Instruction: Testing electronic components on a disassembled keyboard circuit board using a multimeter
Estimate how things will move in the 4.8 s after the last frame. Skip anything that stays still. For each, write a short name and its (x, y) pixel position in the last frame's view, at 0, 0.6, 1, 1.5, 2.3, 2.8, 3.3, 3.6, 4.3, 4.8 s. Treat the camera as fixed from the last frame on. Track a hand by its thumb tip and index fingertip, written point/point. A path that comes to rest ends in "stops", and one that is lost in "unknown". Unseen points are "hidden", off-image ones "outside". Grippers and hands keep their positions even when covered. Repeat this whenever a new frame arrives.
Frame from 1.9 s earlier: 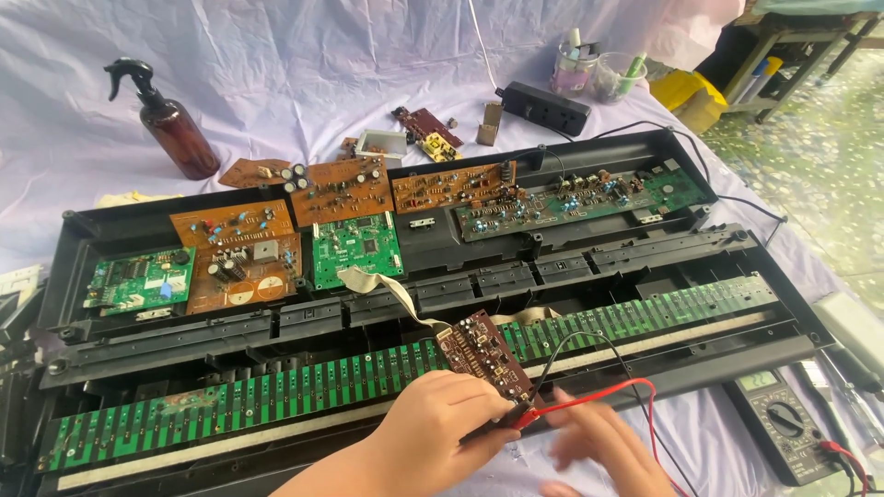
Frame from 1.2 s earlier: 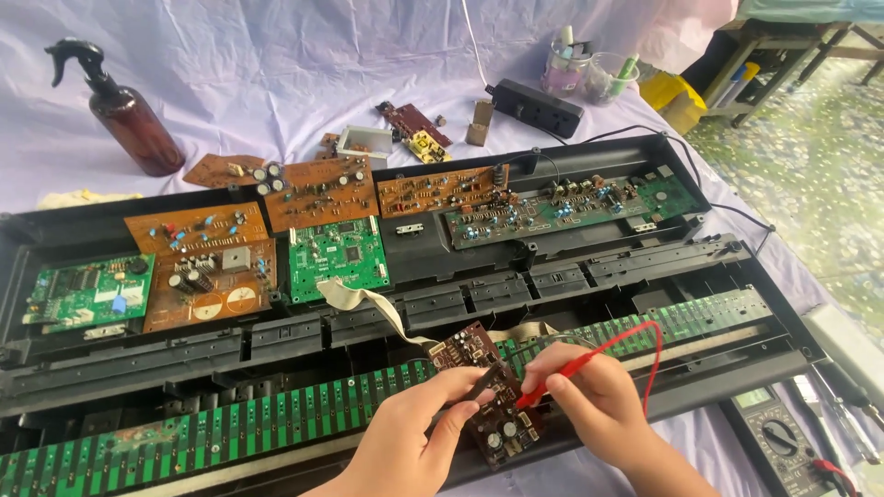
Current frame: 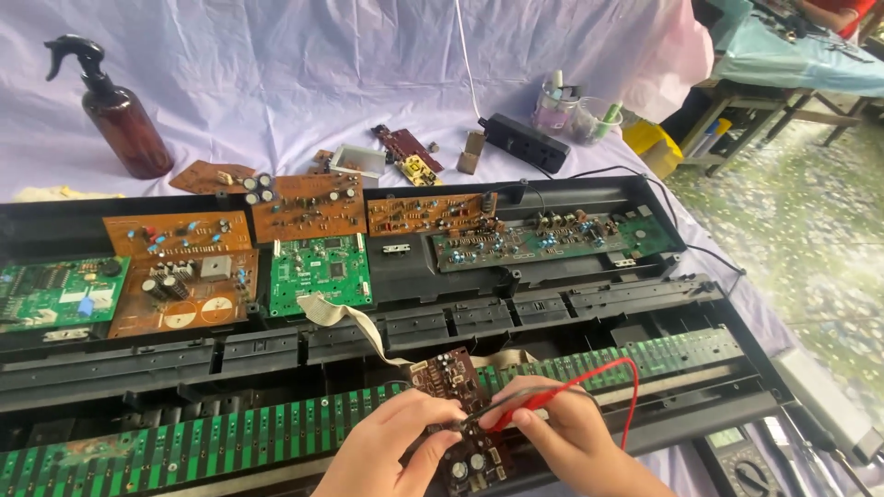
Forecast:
red multimeter probe: (525, 407) (523, 408) (525, 424) (513, 433) (528, 438) (525, 411) (523, 403) (526, 399) (577, 393) (519, 409)
black multimeter probe: (453, 422) (456, 431) (454, 426) (453, 439) (447, 447) hidden hidden hidden hidden (450, 438)
left hand: (454, 435)/(462, 416) (452, 438)/(462, 422) (449, 438)/(457, 417) (442, 443)/(463, 427) (443, 453)/(467, 444) unknown
right hand: (514, 409)/(487, 417) (516, 409)/(490, 422) (518, 427)/(489, 431) (510, 439)/(485, 427) (506, 439)/(486, 426) (513, 410)/(494, 406) (512, 404)/(494, 405) (512, 397)/(499, 402) (528, 382)/(511, 390) (514, 404)/(494, 410)

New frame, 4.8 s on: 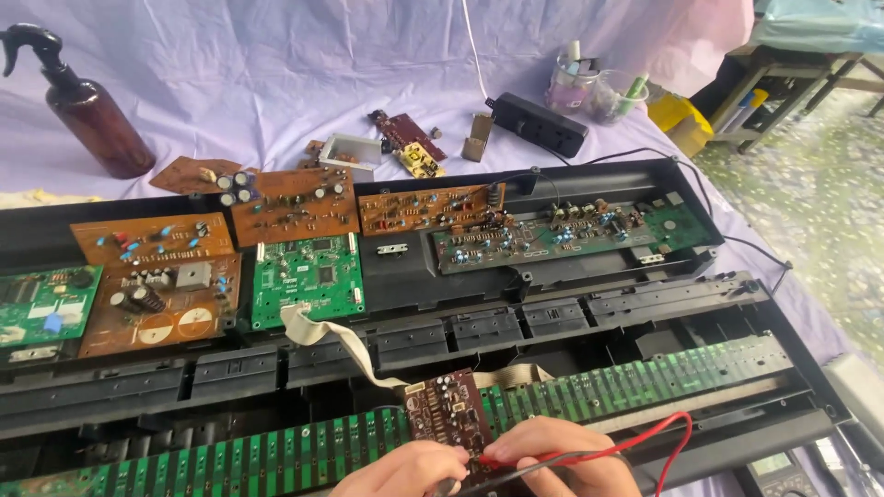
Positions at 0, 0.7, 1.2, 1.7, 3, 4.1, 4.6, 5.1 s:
red multimeter probe: (525, 460) (528, 475) (532, 482) (535, 490) (546, 492) (552, 478) (544, 469) outside
black multimeter probe: (445, 487) (447, 489) hidden hidden outside outside outside outside
left hand: (463, 496)/(475, 477) (464, 485)/(470, 473) outside/(470, 494) outside/(471, 491) outside (447, 485)/(457, 485) (453, 493)/(467, 488) outside
right hand: (519, 457)/(496, 457) (516, 472)/(488, 469) (512, 482)/(488, 474) (512, 487)/(493, 482) (519, 496)/(492, 470) (538, 477)/(507, 457) (537, 464)/(510, 454) outside

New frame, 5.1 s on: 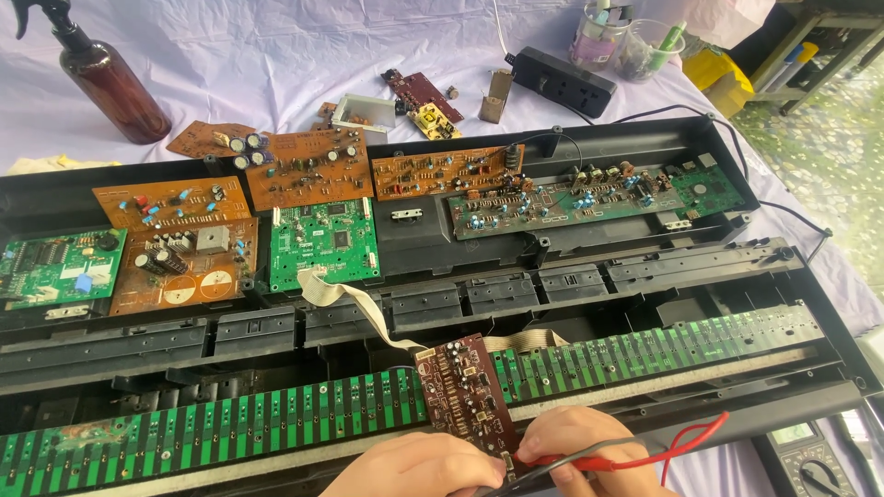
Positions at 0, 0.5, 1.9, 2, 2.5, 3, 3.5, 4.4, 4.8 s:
red multimeter probe: (566, 463) (566, 470) (576, 491) (575, 492) outside outside (559, 491) hidden hidden
black multimeter probe: (472, 491) hidden hidden outside outside outside (485, 495) (480, 492) (487, 496)
left hand: outside/(503, 482) outside outside outside outside outside/(494, 487) outside/(488, 481) stops
right hand: (554, 458)/(522, 452) (546, 471)/(522, 461) (551, 491)/(520, 479) (541, 487)/(520, 483) outside/(514, 493) (531, 493)/(517, 491) (529, 489)/(510, 483) outside outside

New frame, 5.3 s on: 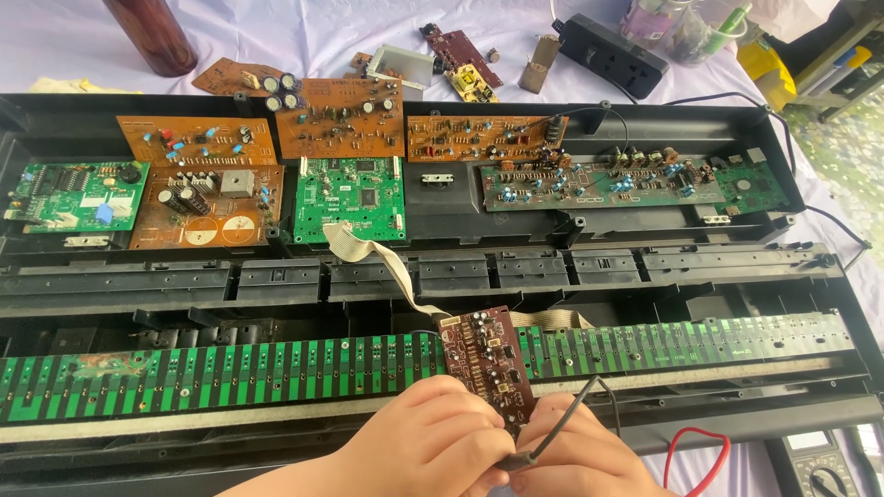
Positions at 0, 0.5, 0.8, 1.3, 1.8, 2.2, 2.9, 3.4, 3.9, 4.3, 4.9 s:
red multimeter probe: hidden hidden hidden (570, 493) (514, 460) stops
black multimeter probe: (511, 463) (512, 463) (508, 467) (502, 454) (498, 436) (489, 427) (491, 400) (493, 406) (499, 396) (495, 384) (491, 382)
left hand: (506, 468)/(501, 447) (508, 459)/(507, 447) (510, 470)/(501, 450) (493, 453)/(499, 435) (483, 438)/(491, 425) (485, 439)/(489, 411) (482, 428)/(486, 388) (485, 430)/(493, 397) (489, 424)/(494, 403) (487, 412)/(495, 397) (487, 414)/(492, 395)
right hand: outside/(507, 487) outside/(506, 480) outside/(508, 483) (559, 493)/(532, 475) (538, 489)/(514, 471) (535, 488)/(515, 476) (529, 491)/(515, 480) outside/(503, 485) outside/(512, 477) outside/(513, 476) outside/(516, 483)

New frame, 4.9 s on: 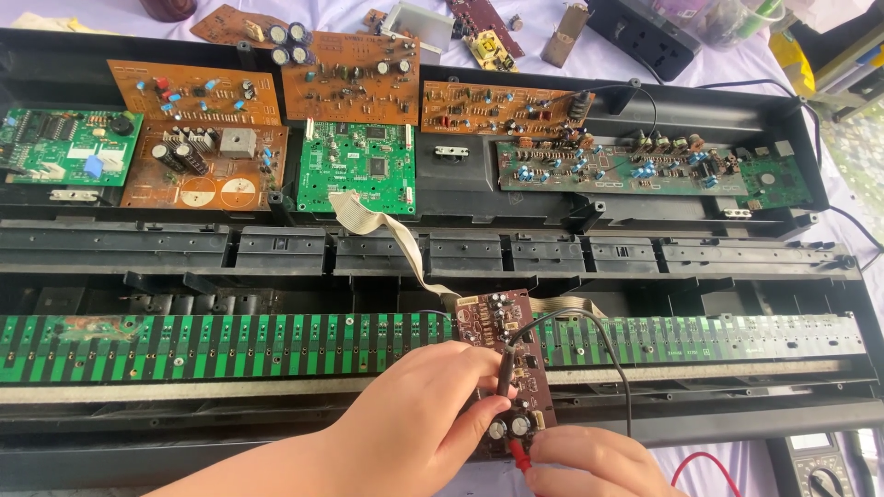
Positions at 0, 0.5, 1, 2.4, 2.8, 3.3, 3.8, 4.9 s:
red multimeter probe: (522, 457) (518, 463) (514, 460) (524, 460) (523, 456) (544, 479) (585, 455) (578, 426)
black multimeter probe: (506, 373) (503, 370) (500, 368) (500, 371) (509, 413) (515, 445) (515, 415) (511, 391)
left hand: (500, 405)/(505, 386) (500, 404)/(502, 386) (500, 402)/(489, 398) (501, 403)/(491, 395) (509, 419)/(510, 404) (506, 431)/(524, 420) (507, 417)/(516, 403) (497, 395)/(513, 379)
right hand: outside/(525, 477) outside/(509, 487) outside/(512, 481) outside/(525, 482) (545, 496)/(520, 469) outside/(526, 469) (618, 491)/(573, 449) (571, 434)/(548, 421)

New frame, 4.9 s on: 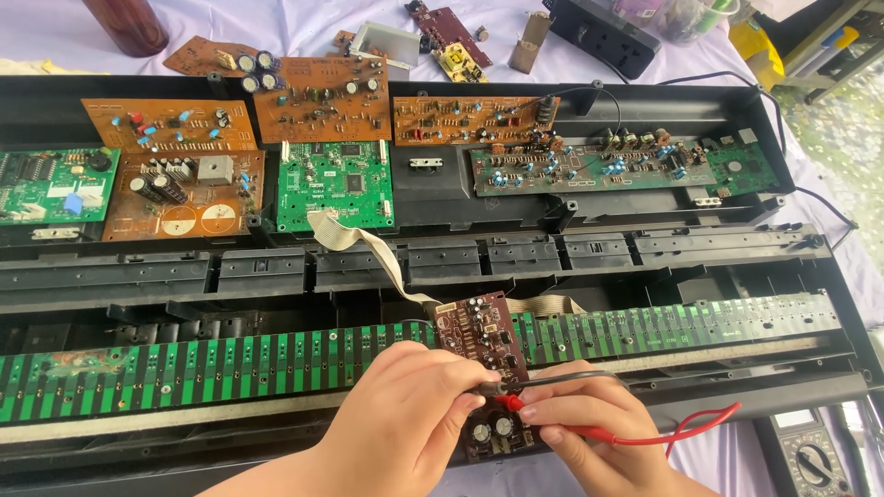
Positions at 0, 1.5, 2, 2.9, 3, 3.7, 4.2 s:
red multimeter probe: (555, 418) (554, 427) (554, 430) (552, 430) (553, 429) (554, 441) (552, 431)
black multimeter probe: (488, 389) (486, 410) (488, 413) (489, 412) (488, 411) (495, 421) (487, 405)
left hand: (474, 395)/(489, 378) (476, 410)/(499, 390) (478, 409)/(494, 399) (478, 409)/(494, 400) (477, 409)/(493, 398) (476, 406)/(494, 405) (473, 402)/(491, 390)
right hand: (549, 426)/(527, 416) (546, 434)/(522, 419) (543, 433)/(519, 421) (545, 434)/(517, 417) (547, 433)/(520, 414) (533, 440)/(510, 418) (522, 424)/(507, 399)

